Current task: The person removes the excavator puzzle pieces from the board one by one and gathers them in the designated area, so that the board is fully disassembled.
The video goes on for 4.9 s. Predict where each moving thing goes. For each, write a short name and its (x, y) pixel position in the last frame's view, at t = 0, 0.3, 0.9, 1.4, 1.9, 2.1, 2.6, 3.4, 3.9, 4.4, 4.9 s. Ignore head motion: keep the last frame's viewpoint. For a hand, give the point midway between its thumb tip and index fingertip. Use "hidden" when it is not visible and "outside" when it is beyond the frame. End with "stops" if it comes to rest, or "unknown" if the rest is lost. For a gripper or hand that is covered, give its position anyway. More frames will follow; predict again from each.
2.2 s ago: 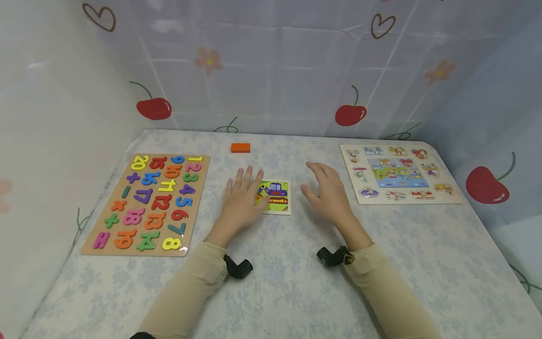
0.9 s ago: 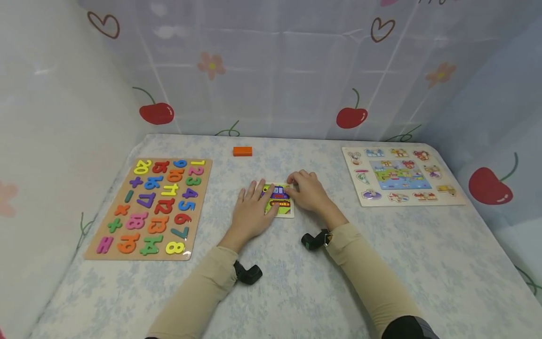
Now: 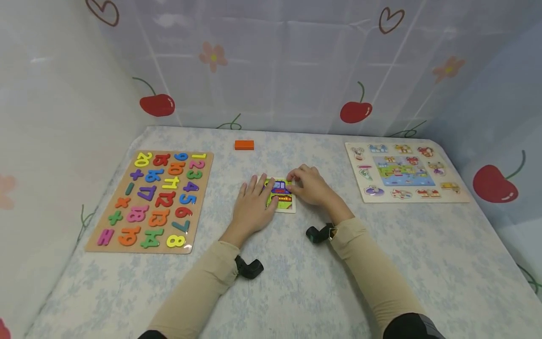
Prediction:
green and purple jigsaw corner piece with cab window: (288, 185) (288, 184) (287, 184) (287, 183) (287, 179) (290, 176) (327, 172) (334, 173) stops
right hand: (290, 185) (290, 184) (288, 182) (288, 185) (287, 178) (290, 175) (328, 171) (337, 174) (304, 174) (284, 185) (283, 186)

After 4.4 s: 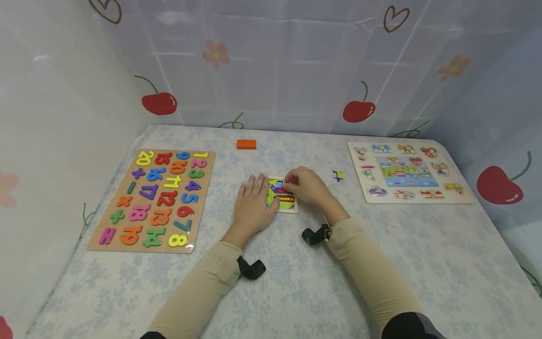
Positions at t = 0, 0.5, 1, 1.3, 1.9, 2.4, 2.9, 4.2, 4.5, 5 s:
right hand: (286, 185) (286, 186) (282, 185) (282, 183) (278, 180) stops

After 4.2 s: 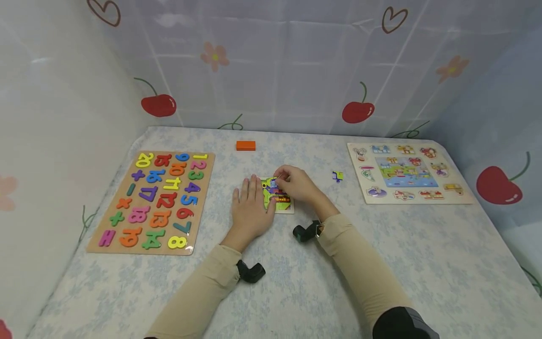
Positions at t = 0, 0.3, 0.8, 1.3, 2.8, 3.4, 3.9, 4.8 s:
green and purple jigsaw edge piece with cab window: (273, 184) (273, 184) (273, 184) (273, 184) (317, 172) stops
right hand: (277, 179) (277, 180) (277, 181) (277, 183) (323, 171) (312, 170) (282, 178) (268, 188)

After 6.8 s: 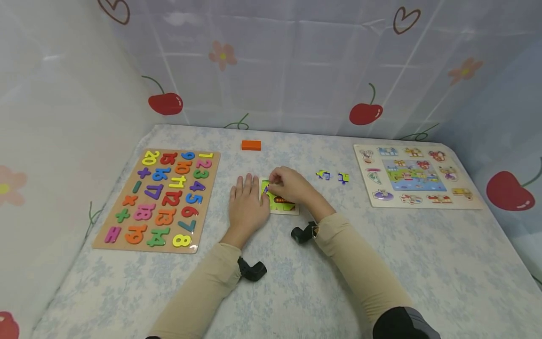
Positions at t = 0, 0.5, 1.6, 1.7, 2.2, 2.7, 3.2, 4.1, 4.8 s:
green jigsaw corner piece with excavator arm: (266, 186) (266, 184) (272, 177) (279, 173) (305, 167) (304, 169) stops
right hand: (272, 187) (272, 188) (275, 177) (281, 171) (308, 165) (307, 169) (306, 172) (292, 192) (293, 195)

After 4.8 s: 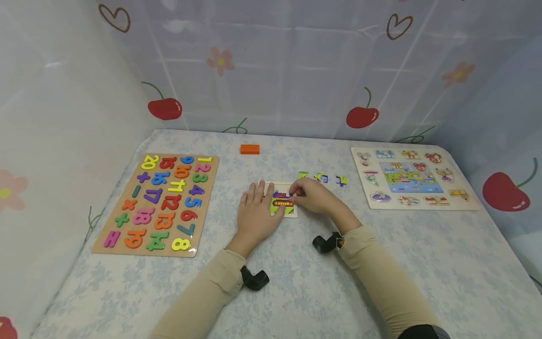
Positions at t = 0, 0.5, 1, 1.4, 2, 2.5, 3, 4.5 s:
purple and red jigsaw piece with excavator rear: (289, 198) (289, 198) (288, 195) (298, 193) (342, 194) stops
right hand: (292, 197) (293, 197) (293, 192) (305, 190) (347, 193) (349, 194) (347, 194) (278, 195)

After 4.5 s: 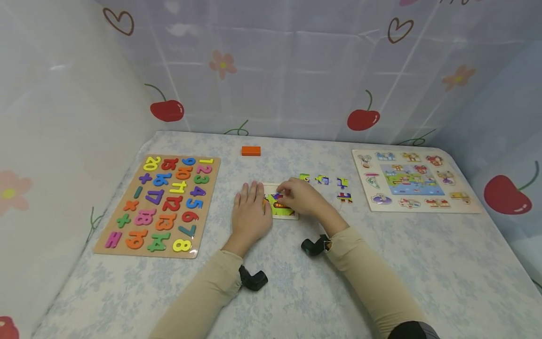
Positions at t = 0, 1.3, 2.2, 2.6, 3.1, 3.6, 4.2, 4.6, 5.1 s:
purple and red jigsaw piece with excavator body: (278, 199) (319, 193) (324, 197) (324, 197) (324, 196) (324, 196) hidden hidden hidden
green and orange jigsaw piece with excavator bucket: (268, 199) (268, 199) (268, 199) (268, 199) (267, 199) (267, 196) (291, 187) (306, 192) (305, 194)
right hand: (279, 197) (320, 188) (324, 191) (301, 191) (272, 196) (270, 198) (297, 187) (311, 192) (309, 195)

